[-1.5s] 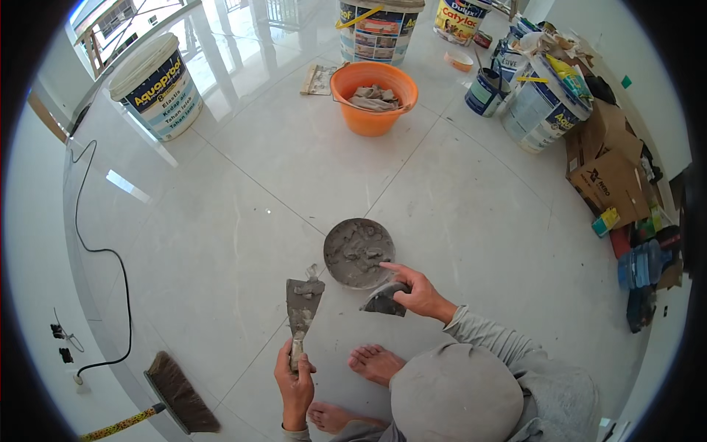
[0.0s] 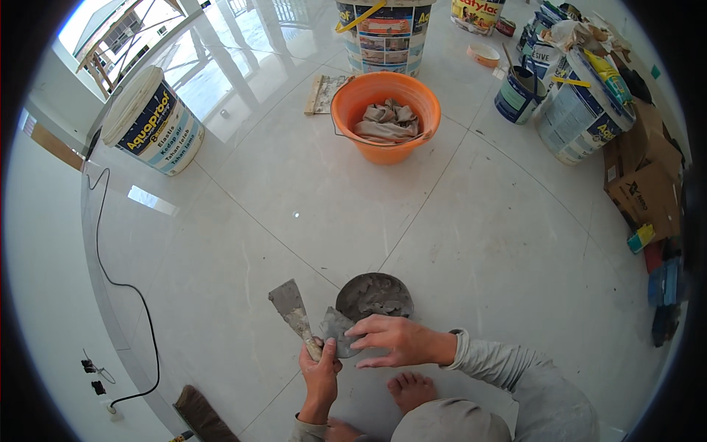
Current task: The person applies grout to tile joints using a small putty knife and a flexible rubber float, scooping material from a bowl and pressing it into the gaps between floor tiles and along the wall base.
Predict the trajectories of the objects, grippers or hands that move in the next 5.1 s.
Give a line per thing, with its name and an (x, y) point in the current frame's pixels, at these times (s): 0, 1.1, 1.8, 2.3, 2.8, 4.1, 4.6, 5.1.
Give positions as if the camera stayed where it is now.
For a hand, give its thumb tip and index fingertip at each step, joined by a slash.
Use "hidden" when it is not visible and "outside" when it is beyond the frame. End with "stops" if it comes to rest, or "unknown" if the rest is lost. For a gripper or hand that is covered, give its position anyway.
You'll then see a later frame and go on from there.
metal putty knife: (297, 319) (274, 313) (277, 321) (285, 316) (286, 326) (282, 327) (339, 315) (328, 300)
gray rubber grout float: (339, 331) (321, 324) (320, 331) (328, 328) (330, 337) (327, 340) (372, 328) (373, 303)
left hand: (330, 336)/(322, 340) (308, 328)/(297, 333) (309, 336)/(296, 340) (316, 331)/(304, 336) (318, 341)/(306, 346) (316, 344)/(306, 348) (368, 335)/(357, 338) (365, 313)/(355, 319)
right hand: (364, 358)/(356, 344) (383, 81)/(379, 90) (361, 99)/(352, 95) (371, 81)/(365, 88) (332, 172)/(334, 185) (487, 422)/(465, 408) (387, 353)/(375, 347) (382, 323)/(383, 314)

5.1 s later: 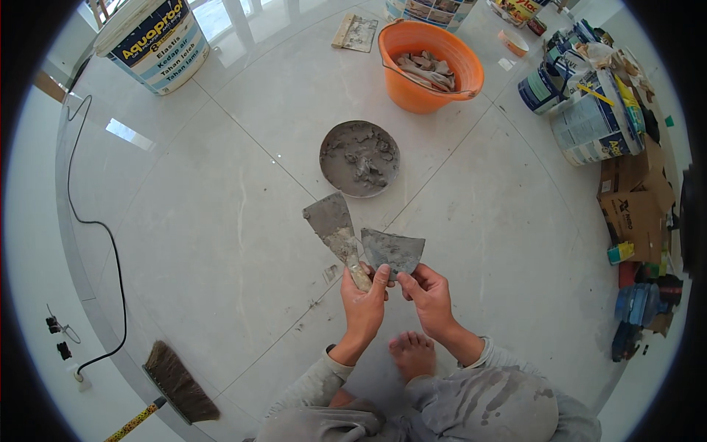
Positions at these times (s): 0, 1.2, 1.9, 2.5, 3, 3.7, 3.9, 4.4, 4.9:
metal putty knife: (342, 242) (250, 243) (274, 397) (280, 392) (278, 393) (276, 393) (277, 395) (276, 402) (275, 404)
gray rubber grout float: (392, 252) (420, 270) (304, 379) (342, 379) (323, 386) (338, 393) (306, 373) (318, 376) (336, 384)
round bowl of gray grout: (359, 159) (320, 256) (322, 393) (327, 383) (320, 385) (318, 378) (316, 379) (308, 377) (307, 378)
left hand: (384, 261)/(370, 268) (283, 269)/(278, 257) (296, 399)/(293, 395) (301, 392)/(304, 391) (296, 394)/(296, 390) (296, 393)/(292, 387) (295, 394)/(290, 388) (292, 397)/(288, 392) (290, 398)/(287, 394)
right hand: (399, 274)/(397, 266) (428, 270)/(423, 249) (316, 368)/(299, 374) (357, 376)/(341, 375) (341, 382)/(320, 384) (356, 384)/(334, 390) (328, 365)/(305, 371) (338, 370)/(314, 374) (346, 384)/(329, 380)

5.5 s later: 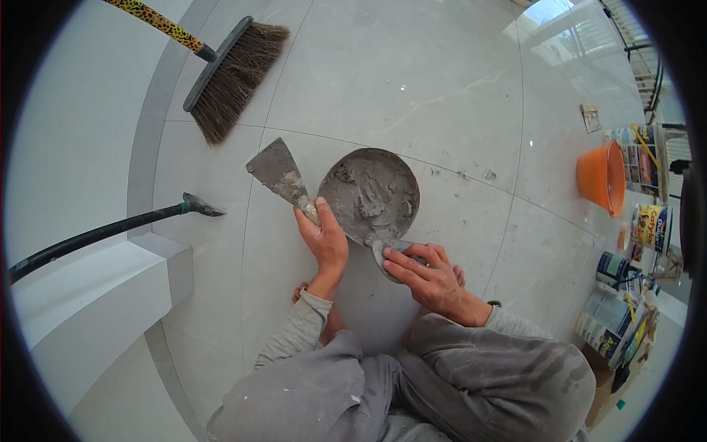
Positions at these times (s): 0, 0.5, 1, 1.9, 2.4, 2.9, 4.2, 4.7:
metal putty knife: (289, 185) (284, 172) (288, 170) (298, 189) (293, 186) (217, 235) (250, 282) (244, 287)
gray rubber grout float: (392, 256) (424, 212) (394, 234) (414, 238) (417, 232) (420, 227) (296, 129) (407, 156)
round bowl of gray grout: (369, 197) (366, 177) (370, 184) (366, 197) (366, 197) (366, 197) (310, 239) (309, 243)
left hand: (320, 195)/(316, 195) (316, 181)/(314, 182) (321, 182)/(319, 185) (342, 217)/(319, 227) (357, 219)/(325, 220) (271, 239)/(257, 252) (292, 274)/(282, 285) (284, 276)/(274, 288)
right hand: (408, 273)/(389, 260) (434, 219)/(427, 194) (404, 242)/(397, 219) (428, 228)/(416, 214) unknown

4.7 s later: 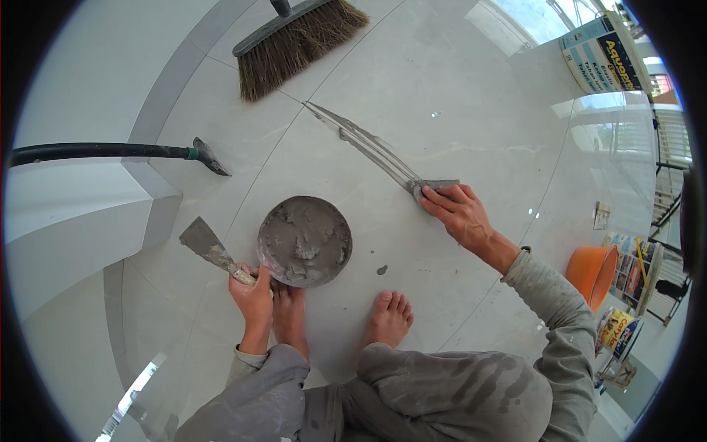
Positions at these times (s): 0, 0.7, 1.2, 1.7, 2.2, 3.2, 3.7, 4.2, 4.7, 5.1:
metal putty knife: (221, 257) (214, 271) (206, 276) (209, 280) (214, 279) (230, 295) (237, 288) (239, 292) (244, 298) (245, 298)
gray rubber grout float: (428, 191) (429, 203) (316, 106) (309, 122) (292, 131) (283, 141) (264, 170) (281, 189) (249, 191) (292, 145)
round bowl of gray grout: (305, 242) (293, 247) (279, 251) (274, 254) (268, 255) (268, 265) stops
left hand: (265, 261)/(250, 269) (256, 272)/(241, 283) (249, 276)/(236, 285) (249, 280)/(236, 287) (252, 282)/(241, 288) (262, 292)/(251, 296) (265, 286)/(258, 289) (265, 291)/(258, 293) (271, 294)/(263, 297) (272, 294)/(264, 299)
right hand: (441, 210)/(427, 197) (423, 212)/(435, 191) (320, 120)/(322, 100) (333, 126)/(314, 113) (318, 132)/(296, 130) (301, 147)/(288, 135) (285, 167)/(266, 168) (297, 182)/(278, 184) (266, 188)/(249, 189) (307, 147)/(290, 137)

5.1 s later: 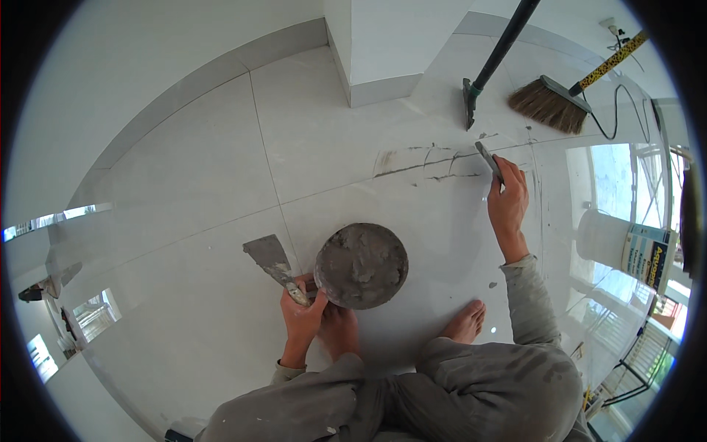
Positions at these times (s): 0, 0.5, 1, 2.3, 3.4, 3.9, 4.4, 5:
metal putty knife: (279, 271) (276, 270) (272, 264) (223, 279) (290, 275) (332, 292) (395, 309) (429, 334)
gray rubber grout float: (488, 160) (388, 172) (494, 153) (539, 209) (554, 242) (570, 191) (573, 175) (574, 205)
round bowl of gray grout: (361, 265) (359, 266) (355, 270) (316, 286) (391, 269) (429, 285) (463, 298) (477, 309)
left hand: (323, 288)/(308, 287) (319, 285)/(303, 287) (317, 280)/(301, 281) (268, 301)/(249, 293) (340, 298)/(317, 283) (381, 317)/(359, 304) (422, 333)/(407, 327) (444, 350)/(432, 343)
right hand: (499, 175)/(496, 153) (401, 194)/(394, 176) (508, 167)/(501, 153) (547, 219)/(548, 205) (551, 255)/(563, 241) (571, 208)/(574, 194) (580, 189)/(579, 171) (571, 223)/(578, 204)

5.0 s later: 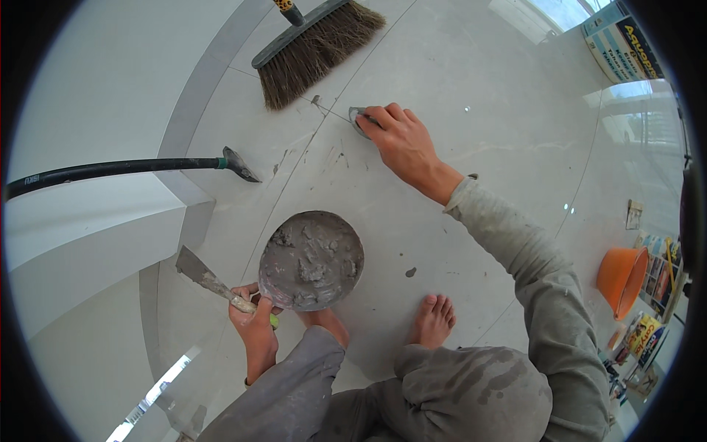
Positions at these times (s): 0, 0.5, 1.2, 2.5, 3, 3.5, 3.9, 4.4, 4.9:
metal putty knife: (219, 287) (224, 286) (217, 288) (212, 276) (214, 279) (214, 286) (207, 295) (213, 287) (203, 292)
gray rubber grout float: (360, 120) (338, 101) (488, 235) (487, 219) (447, 198) (465, 223) (470, 252) (511, 284) (448, 281)
right hand: (382, 131)/(364, 114) (368, 92)/(344, 88) (509, 239)/(495, 229) (507, 226)/(492, 221) (463, 216)/(456, 195) (470, 243)/(476, 218) (476, 272)/(482, 248) (491, 305)/(510, 278) (455, 301)/(456, 275)

